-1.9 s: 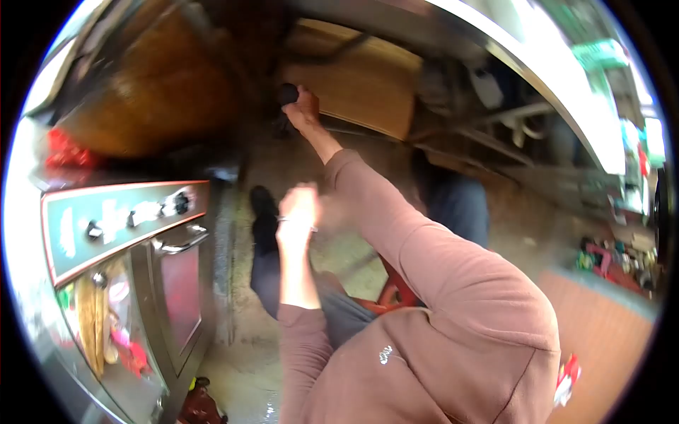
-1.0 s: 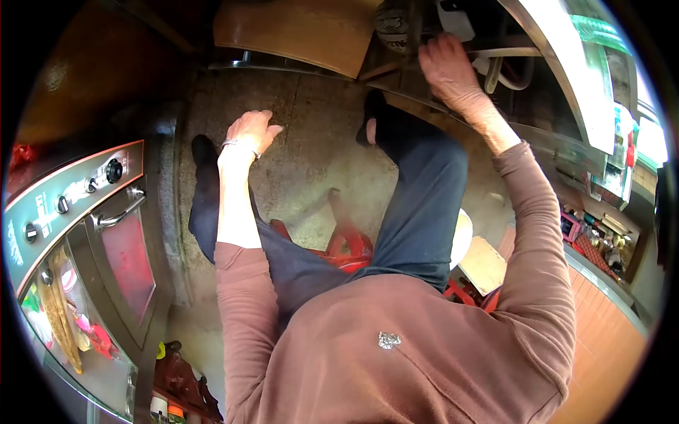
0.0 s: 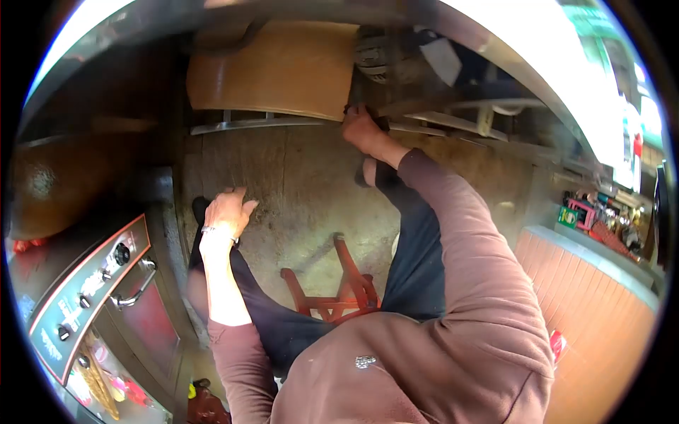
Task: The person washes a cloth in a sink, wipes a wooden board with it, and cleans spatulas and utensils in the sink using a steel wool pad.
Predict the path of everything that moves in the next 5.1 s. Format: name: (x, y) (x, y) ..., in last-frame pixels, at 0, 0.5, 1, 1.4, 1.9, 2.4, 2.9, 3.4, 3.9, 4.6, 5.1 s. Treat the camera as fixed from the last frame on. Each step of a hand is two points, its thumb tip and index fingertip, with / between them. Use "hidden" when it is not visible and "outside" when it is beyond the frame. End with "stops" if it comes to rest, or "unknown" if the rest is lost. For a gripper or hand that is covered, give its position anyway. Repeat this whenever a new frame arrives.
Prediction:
dark gray cloth: (371, 119) (357, 221) (392, 293) (436, 260) (435, 262) (414, 278) hidden hidden hidden (507, 291) (494, 298)
white plastic basin: hidden (480, 69) (480, 69) (486, 72) (512, 111) (513, 168) (484, 239) (428, 291) (402, 297) (433, 267) (509, 291)
blue perforated basket: hidden hidden hidden hidden (517, 111) (519, 168) (488, 240) (432, 295) (411, 308) (435, 283) (513, 302)
blue fly swatter: hidden hidden hidden hidden (482, 117) (501, 185) (494, 243) (437, 298) (410, 309) (466, 260) (559, 286)
white fly swatter: hidden (489, 88) (489, 88) (489, 88) (527, 131) (535, 201) (510, 263) (442, 319) (413, 338) (463, 296) (558, 323)
dark blue fly swatter: hidden hidden hidden hidden hidden (511, 170) (497, 237) (437, 296) (405, 309) (456, 268) (546, 297)
left hand: (253, 204)/(242, 189) (315, 239)/(306, 217) (519, 231)/(500, 203) (490, 77)/(472, 75) (501, 132)/(497, 130) (498, 211)/(494, 207) (449, 307)/(440, 290) (377, 368)/(370, 354) (343, 379)/(326, 362) (363, 359)/(359, 350) (436, 394)/(440, 382)
right hand: (359, 132)/(356, 124) (368, 232)/(365, 212) (403, 284)/(401, 262) (442, 262)/(442, 238) (442, 257)/(440, 236) (427, 255)/(423, 238) (453, 264)/(461, 251) (463, 269)/(458, 254) (486, 271)/(479, 254) (513, 293)/(517, 285) (500, 300)/(501, 295)

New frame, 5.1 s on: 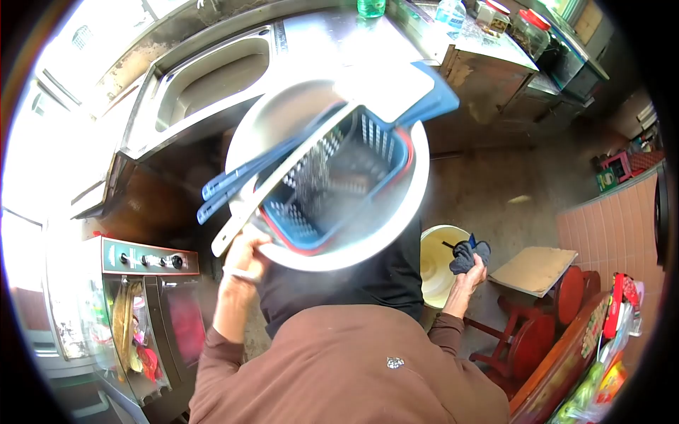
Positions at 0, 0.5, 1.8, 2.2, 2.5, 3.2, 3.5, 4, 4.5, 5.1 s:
dark gray cloth: (469, 255) (472, 270) (477, 262) (475, 261) (474, 261) (440, 215) (419, 188) (437, 185) (505, 47) (473, 37)
white plastic basin: (327, 175) (329, 49) (335, 33) stops
blue perforated basket: (335, 180) (335, 44) (339, 25) stops
blue fly swatter: (318, 138) (295, 27) (287, 15) outside (196, 25) (161, 182) (157, 194) (139, 187) (167, 165) (175, 171)
white fly swatter: (308, 146) (298, 31) (288, 16) outside (178, 42) (149, 201) (147, 216) (132, 214) (158, 191) (163, 186)
dark blue fly swatter: (312, 148) (286, 36) (281, 19) outside (194, 39) (163, 195) (159, 206) (140, 201) (169, 177) (176, 180)
left hand: (266, 235)/(261, 219) (282, 70)/(282, 66) (304, 12)/(297, 10) outside (193, 50)/(205, 64) (171, 231)/(181, 222) (171, 243)/(179, 237) (151, 237)/(147, 228) (184, 200)/(183, 196) (185, 200)/(188, 194)
right hand: (476, 254)/(479, 252) (480, 269)/(483, 264) (484, 257)/(489, 252) (482, 258)/(487, 254) (482, 256)/(486, 252) (440, 207)/(447, 200) (419, 182)/(428, 175) (438, 177)/(447, 168) (510, 37)/(517, 35) (468, 54)/(471, 51)

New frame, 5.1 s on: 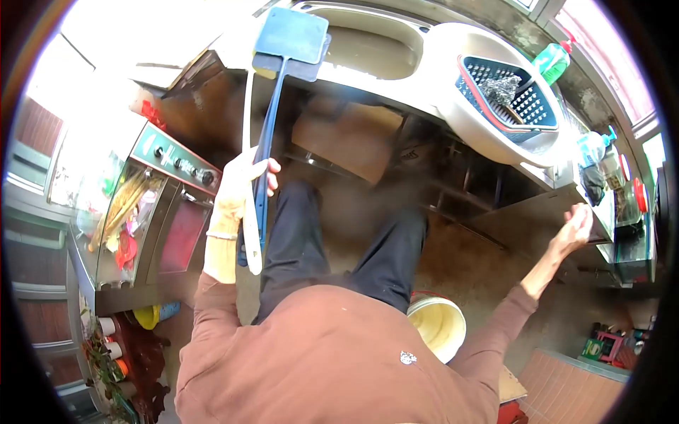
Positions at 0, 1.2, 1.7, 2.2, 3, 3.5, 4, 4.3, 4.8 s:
blue fly swatter: (271, 122) (213, 128) (258, 19) (296, 73) (359, 99) (352, 107) (340, 66) (303, 41) (325, 58)
white fly swatter: (247, 127) (197, 139) (218, 48) (273, 84) (270, 71) (265, 54) (284, 35) (294, 42) (281, 49)
dark blue fly swatter: (266, 132) (214, 140) (253, 26) (290, 82) (267, 74) (241, 64) (263, 41) (274, 50) (270, 44)
left hand: (265, 161)/(270, 153) (220, 155)/(220, 137) (259, 26)/(263, 20) (277, 100)/(284, 98) (255, 94)/(254, 89) (237, 63)/(234, 71) (282, 42)/(277, 32) (293, 52)/(291, 39) (328, 60)/(329, 48)
right hand: (583, 208)/(586, 204) (303, 281)/(310, 279) (288, 240)/(293, 249) (299, 159)/(299, 165) (346, 106)/(340, 107) (339, 107)/(344, 101) (339, 44)/(341, 56) (315, 36)/(326, 24) (518, 104)/(507, 73)

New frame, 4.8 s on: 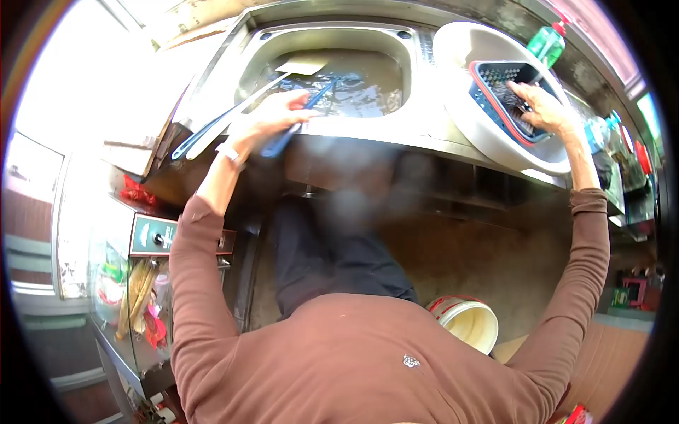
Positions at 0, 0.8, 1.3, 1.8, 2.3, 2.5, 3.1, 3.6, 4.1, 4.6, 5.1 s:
blue fly swatter: (306, 108) (317, 99) (299, 116) (322, 146) (363, 156) (381, 154) (408, 130) stops
steel wool pad: (513, 101) (549, 57) (501, 33) (382, 43) (422, 53) (425, 81) (430, 105) (424, 72) (406, 79) (428, 97) (427, 72)
left hand: (310, 112)/(307, 92) (330, 84)/(335, 90) (308, 101)/(320, 96) (317, 154)/(326, 142) (365, 163)/(373, 151) (387, 161)/(389, 140) (429, 155)/(424, 114) (419, 151)/(427, 114) (420, 150)/(428, 117) (424, 151)/(429, 119) (407, 147)/(414, 123)
right hand: (527, 117)/(511, 82) (552, 70)/(552, 52) (497, 36)/(500, 20) (411, 71)/(401, 55) (441, 76)/(434, 58) (437, 97)/(437, 87) (441, 118)/(442, 115) (430, 81)/(431, 79) (420, 81)/(420, 79) (435, 111)/(439, 109) (435, 80)/(434, 76)

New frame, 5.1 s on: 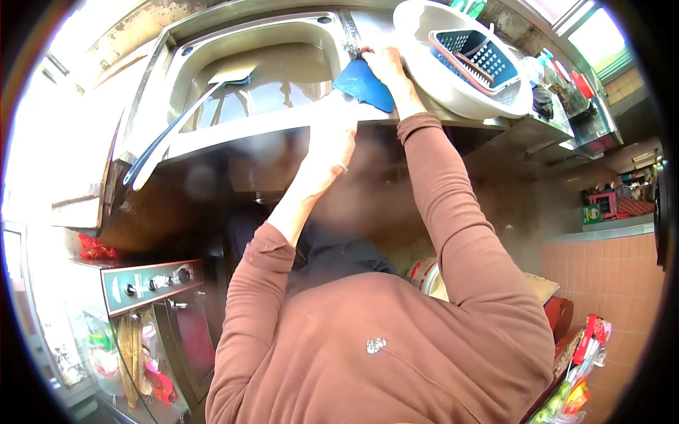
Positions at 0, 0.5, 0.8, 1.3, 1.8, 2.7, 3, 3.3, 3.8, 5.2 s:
blue fly swatter: (350, 108) (355, 109) (351, 109) (351, 104) (355, 101) (342, 119) (318, 117) (342, 132) (344, 138) (353, 134)
steel wool pad: (354, 50) (343, 87) (355, 51) (367, 57) (364, 91) (355, 48) (357, 8) (428, 2) (366, 71) (357, 89)
left hand: (352, 123)/(354, 99) (353, 116)/(359, 105) (363, 110)/(359, 109) (357, 114)/(359, 109) (363, 118)/(362, 116) (351, 119)/(349, 113) (330, 102)/(338, 90) (357, 115)/(359, 101) (359, 126)/(358, 115) (364, 127)/(366, 119)
right hand: (363, 56)/(361, 52) (363, 87)/(361, 81) (363, 58)/(364, 54) (381, 64)/(380, 61) (380, 94)/(382, 89) (368, 55)/(367, 53) (371, 23)/(373, 19) (428, 19)/(429, 15) (375, 79)/(376, 80) (370, 93)/(370, 91)

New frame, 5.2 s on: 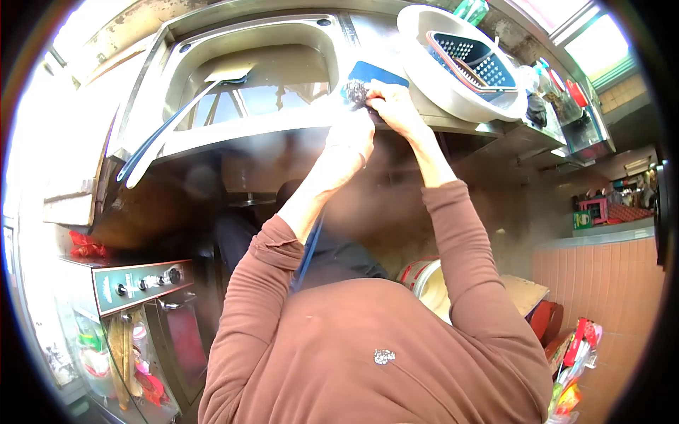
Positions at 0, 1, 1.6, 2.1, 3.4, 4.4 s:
blue fly swatter: (350, 138) (350, 137) (352, 131) (350, 138) (250, 110) (301, 94)
steel wool pad: (355, 93) (358, 55) (372, 63) (363, 83) (356, 43) (284, 67)
left hand: (361, 131)/(363, 123) (362, 138)/(362, 133) (353, 132)/(354, 125) (359, 130)/(362, 122) (271, 90)/(271, 84) (286, 70)/(292, 73)
right hand: (368, 98)/(368, 96) (364, 61)/(364, 56) (383, 73)/(381, 69) (382, 89)/(377, 80) (361, 58)/(359, 49) (295, 79)/(298, 73)

